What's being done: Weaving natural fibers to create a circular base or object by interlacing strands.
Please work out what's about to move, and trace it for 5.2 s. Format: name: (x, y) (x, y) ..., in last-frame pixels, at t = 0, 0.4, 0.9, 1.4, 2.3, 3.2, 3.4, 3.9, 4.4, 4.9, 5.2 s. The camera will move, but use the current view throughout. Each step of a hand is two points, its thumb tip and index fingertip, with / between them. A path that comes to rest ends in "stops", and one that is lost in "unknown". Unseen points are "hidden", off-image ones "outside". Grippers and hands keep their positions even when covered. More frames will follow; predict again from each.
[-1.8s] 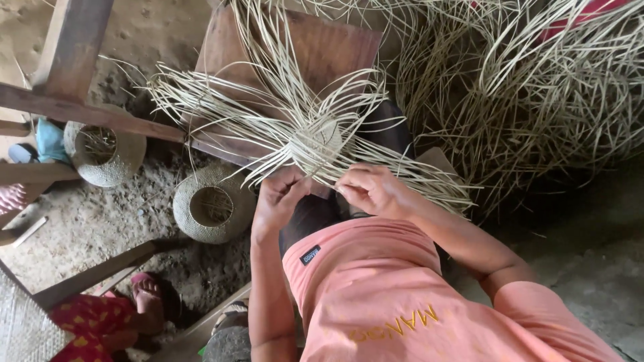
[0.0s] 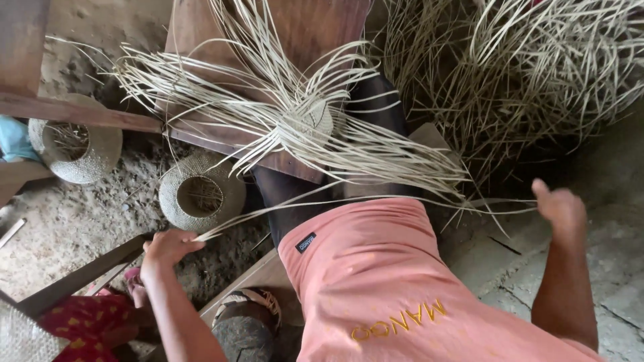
long pale fiber strand: (357, 200) (337, 150) (332, 159) (283, 158) (247, 177) (290, 151) (251, 171) (300, 130) (269, 135) (226, 183) (285, 158)
left hand: (203, 243)/(194, 238) (350, 168)/(338, 149) (316, 164)/(317, 177) (146, 232)/(140, 245) (46, 294)/(55, 291) (212, 189)/(213, 190) (106, 254)/(80, 246) (248, 167)/(251, 168) (209, 188)/(211, 186) outside (261, 156)/(269, 154)
right hand: (535, 189)/(552, 202) (366, 152)/(347, 145) (342, 154)/(332, 150) (421, 118)/(416, 106) (362, 128)/(357, 128) (359, 126)/(354, 125) (373, 120)/(367, 119) (351, 104)/(344, 87) (331, 100)/(323, 97) (437, 70)/(430, 67) (322, 142)/(304, 155)

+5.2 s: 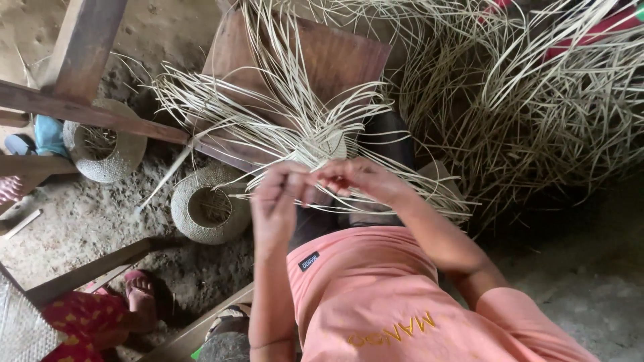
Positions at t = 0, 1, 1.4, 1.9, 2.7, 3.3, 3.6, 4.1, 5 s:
round woven base with radiating fibers: (321, 147) (321, 147) (321, 147) (321, 147) (321, 147) (317, 153) (321, 154) (330, 159) (327, 163)
long pale fiber strand: (310, 176) (338, 168) (344, 163) (340, 167) (304, 150) (327, 108) (331, 109) hidden hidden
left hand: (290, 172)/(298, 171) (291, 240)/(298, 243) (284, 255)/(290, 253) (271, 261)/(273, 265) (294, 152)/(300, 146) (274, 152)/(271, 141) (303, 148)/(303, 149) (305, 165)/(306, 163) (310, 166)/(310, 164)
right hand: (345, 166)/(326, 176) (383, 91)/(375, 93) (400, 77)/(391, 84) (415, 67)/(405, 72) (312, 153)/(306, 148) (308, 141)/(312, 138) (311, 142)/(313, 141) (340, 136)/(335, 128) (305, 157)/(309, 155)

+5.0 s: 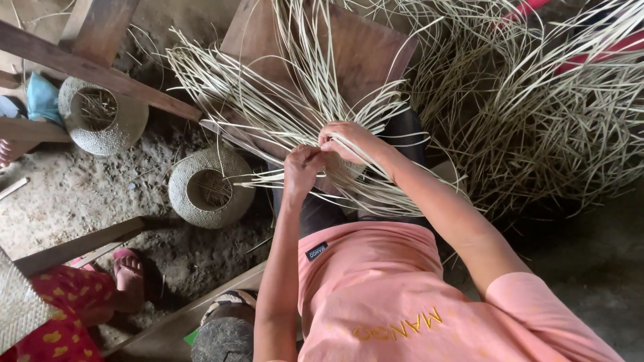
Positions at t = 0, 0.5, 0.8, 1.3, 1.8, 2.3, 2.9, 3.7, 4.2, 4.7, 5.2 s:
round woven base with radiating fibers: (341, 156) (342, 158) (345, 155) (353, 153) (350, 151) (352, 152) (353, 152) (353, 147) (356, 141) stops
left hand: (323, 157)/(323, 155) (325, 156)/(324, 153) (329, 152)/(329, 151) (330, 154)/(335, 152) (330, 150)/(337, 155) (338, 153)/(339, 156) (341, 157)/(339, 151) (331, 141)/(334, 144) (334, 140)/(330, 137) (340, 137)/(329, 128) (257, 154)/(261, 170)
right hand: (321, 148)/(325, 146) (323, 147)/(329, 146) (323, 144)/(328, 143) (335, 127)/(336, 120) (343, 153)/(340, 154) (340, 139)/(337, 137) (341, 139)/(344, 139) (507, 148)/(542, 149) (348, 177)/(352, 157) (349, 175)/(346, 165) (355, 170)/(355, 154)

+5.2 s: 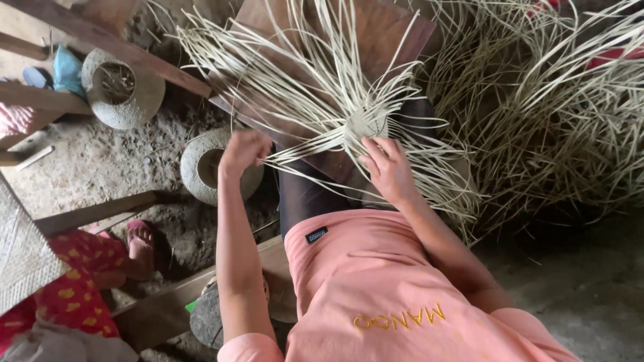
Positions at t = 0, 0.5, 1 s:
left hand: (265, 135)/(268, 151) (271, 178)/(274, 177) (303, 177)/(300, 180)
right hand: (360, 156)/(362, 140) (348, 163)/(347, 150) (342, 159)/(340, 157)

